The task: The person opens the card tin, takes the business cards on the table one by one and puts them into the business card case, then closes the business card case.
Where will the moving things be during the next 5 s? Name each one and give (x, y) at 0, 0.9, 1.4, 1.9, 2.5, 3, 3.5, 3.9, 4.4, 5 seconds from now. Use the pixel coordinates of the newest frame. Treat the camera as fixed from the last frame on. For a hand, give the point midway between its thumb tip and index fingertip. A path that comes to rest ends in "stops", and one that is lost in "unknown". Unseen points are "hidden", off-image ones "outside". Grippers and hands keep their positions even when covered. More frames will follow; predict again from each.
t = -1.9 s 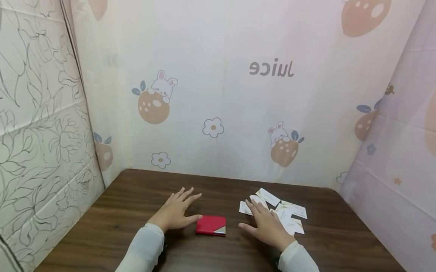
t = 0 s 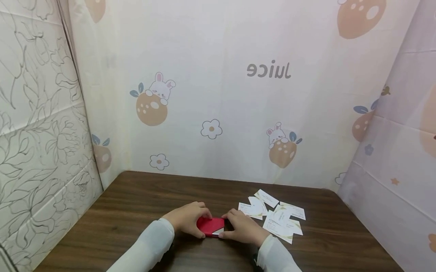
left hand: (214, 230) (213, 227) (210, 220) (211, 207) (212, 200) (211, 203) (210, 207) (210, 211) (208, 220) unknown

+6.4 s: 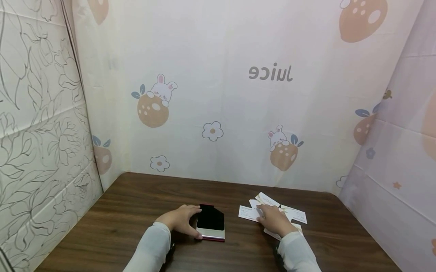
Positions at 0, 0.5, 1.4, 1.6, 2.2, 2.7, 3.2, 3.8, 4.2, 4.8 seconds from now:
white business card: (251, 214) (251, 213) (251, 212) (250, 212) (244, 206) (226, 210) (212, 215) (211, 219) (211, 223) (209, 225)
right hand: (264, 215) (264, 215) (266, 212) (265, 210) (259, 204) (240, 206) (226, 211) (225, 214) (224, 219) (223, 224)

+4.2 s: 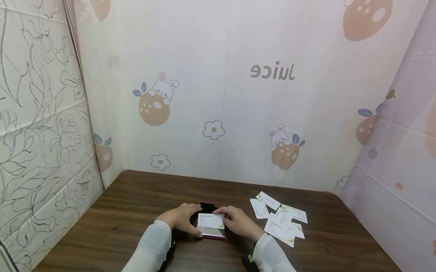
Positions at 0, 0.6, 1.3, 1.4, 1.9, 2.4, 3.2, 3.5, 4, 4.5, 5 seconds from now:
white business card: (283, 219) (283, 219) (283, 219) (283, 219) (283, 219) (283, 219) (283, 219) (281, 218) (281, 218) (282, 214) (284, 208)
right hand: (224, 218) (223, 223) (225, 224) (226, 223) (231, 215) (263, 205) (288, 219) (288, 220) (288, 219) (289, 215) (293, 211)

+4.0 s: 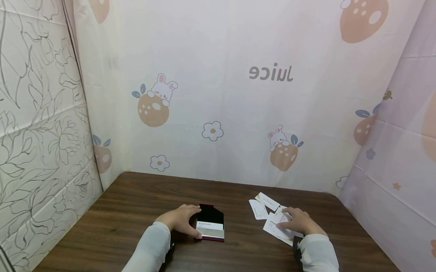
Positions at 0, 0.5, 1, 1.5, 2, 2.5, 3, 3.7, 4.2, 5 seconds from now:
white business card: (280, 218) (281, 215) (283, 209) (288, 203) (281, 200) (276, 193) (259, 191) (227, 201) (212, 212) (211, 219)
right hand: (287, 220) (289, 215) (292, 212) (301, 201) (300, 199) (293, 191) (275, 191) (243, 199) (228, 210) (227, 216)

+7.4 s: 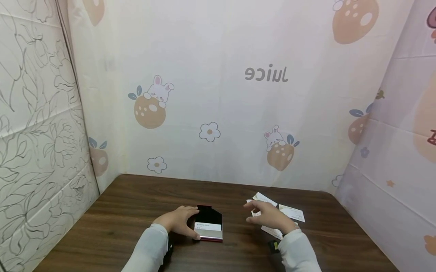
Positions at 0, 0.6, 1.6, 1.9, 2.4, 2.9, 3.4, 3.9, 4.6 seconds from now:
white business card: (272, 233) (272, 233) (274, 230) (274, 229) (275, 228) (275, 226) (273, 221) (264, 214) (236, 209)
right hand: (252, 216) (279, 221) (286, 232) (286, 231) (287, 226) (287, 222) (286, 219) (277, 211) (249, 206)

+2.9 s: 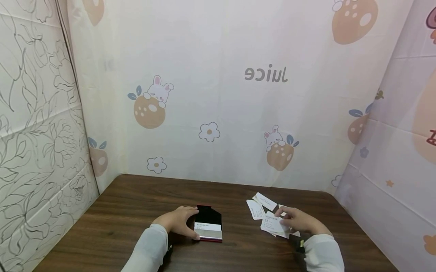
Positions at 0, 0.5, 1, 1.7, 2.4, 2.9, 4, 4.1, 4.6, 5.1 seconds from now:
white business card: (275, 226) (273, 221) (264, 214) (236, 209) (216, 214) (208, 216) (208, 224) stops
right hand: (286, 222) (285, 219) (277, 211) (249, 206) (228, 210) (220, 211) (221, 221) (220, 224) stops

